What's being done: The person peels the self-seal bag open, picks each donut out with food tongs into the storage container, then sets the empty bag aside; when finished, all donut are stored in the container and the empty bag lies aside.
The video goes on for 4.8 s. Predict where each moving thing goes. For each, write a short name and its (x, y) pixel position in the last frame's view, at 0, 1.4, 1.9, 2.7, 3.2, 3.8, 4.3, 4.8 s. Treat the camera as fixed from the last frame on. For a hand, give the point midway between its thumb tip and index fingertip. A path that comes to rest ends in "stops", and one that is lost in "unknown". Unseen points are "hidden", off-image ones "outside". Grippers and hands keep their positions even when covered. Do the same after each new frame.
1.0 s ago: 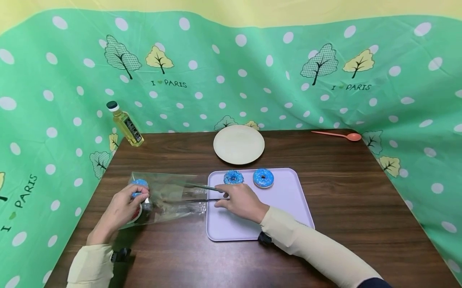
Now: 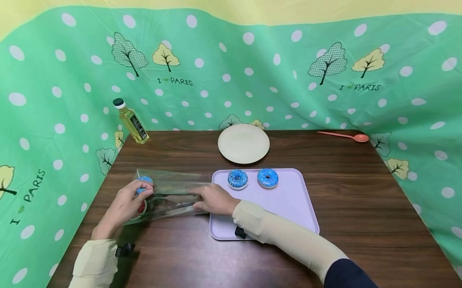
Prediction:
metal food tongs: (173, 202) (185, 199) (197, 198) (227, 197) (252, 200) (274, 211) (283, 211) (287, 207)
red sprinkled donut: (141, 207) (152, 203) (164, 202) (193, 198) (215, 198) (234, 212) (241, 214) (240, 217)
right hand: (195, 200) (206, 200) (220, 199) (253, 201) (279, 206) (302, 214) (310, 215) (314, 211)

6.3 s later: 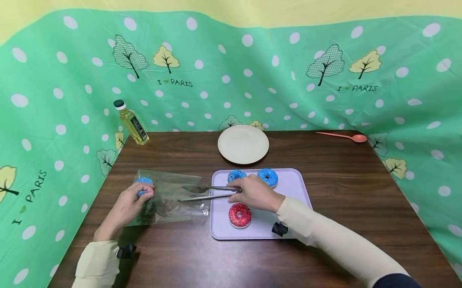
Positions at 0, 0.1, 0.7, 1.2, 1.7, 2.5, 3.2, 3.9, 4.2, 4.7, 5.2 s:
metal food tongs: (211, 193) (206, 192) (191, 189) (182, 189) (176, 188) (175, 188) (191, 189) (219, 187) (237, 187) (266, 196) (286, 206)
blue sprinkled donut: (144, 186) (144, 186) (144, 186) (144, 186) (144, 186) (147, 189) (163, 190) (189, 185) (203, 183) (229, 187) (246, 192)
right hand: (234, 194) (231, 193) (215, 190) (204, 191) (197, 191) (192, 190) (211, 190) (243, 192) (260, 194) (291, 203) (310, 214)

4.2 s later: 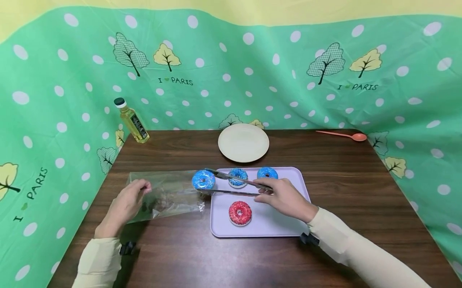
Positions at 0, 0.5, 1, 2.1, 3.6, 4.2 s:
metal food tongs: (237, 186) (266, 194) (286, 204) (312, 217) (322, 207) (332, 189)
blue sprinkled donut: (204, 181) (229, 185) (246, 190) (272, 203) stops
left hand: (155, 192) (154, 191) (159, 190) (159, 189) (164, 194) (165, 196)
right hand: (260, 192) (291, 202) (310, 212) (338, 228) (346, 218) (354, 204)

